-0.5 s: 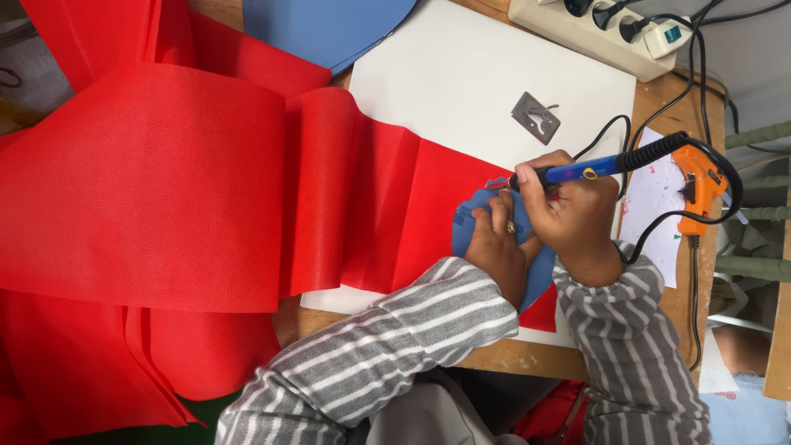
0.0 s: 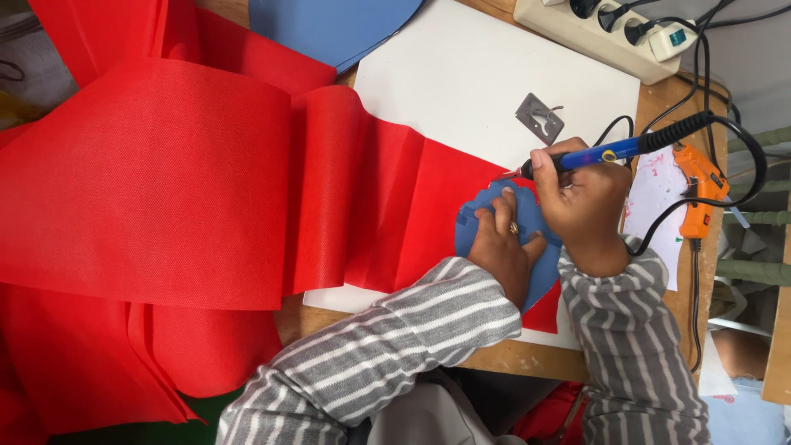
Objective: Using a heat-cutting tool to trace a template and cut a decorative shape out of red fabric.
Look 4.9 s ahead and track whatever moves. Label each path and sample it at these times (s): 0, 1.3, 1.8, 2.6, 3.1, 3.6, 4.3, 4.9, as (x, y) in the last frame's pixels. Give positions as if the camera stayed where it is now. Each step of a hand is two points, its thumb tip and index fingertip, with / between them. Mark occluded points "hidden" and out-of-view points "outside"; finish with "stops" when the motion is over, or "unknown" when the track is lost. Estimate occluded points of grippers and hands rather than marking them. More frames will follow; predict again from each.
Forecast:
blue soldering iron: (608, 152) (596, 168) (586, 177) (581, 178) (597, 149) (598, 152) (582, 180) (583, 177)
left hand: (521, 264)/(535, 235) (527, 257)/(537, 234) (528, 261)/(534, 234) (527, 264)/(533, 237) (530, 274)/(538, 233) (532, 273)/(536, 233) (537, 271)/(537, 232) (543, 277)/(542, 229)
right hand: (535, 151)/(541, 161) (517, 162)/(522, 170) (508, 168)/(512, 175) (504, 172)/(507, 179) (520, 158)/(529, 160) (534, 167)/(561, 143) (528, 179)/(537, 175) (531, 174)/(540, 175)

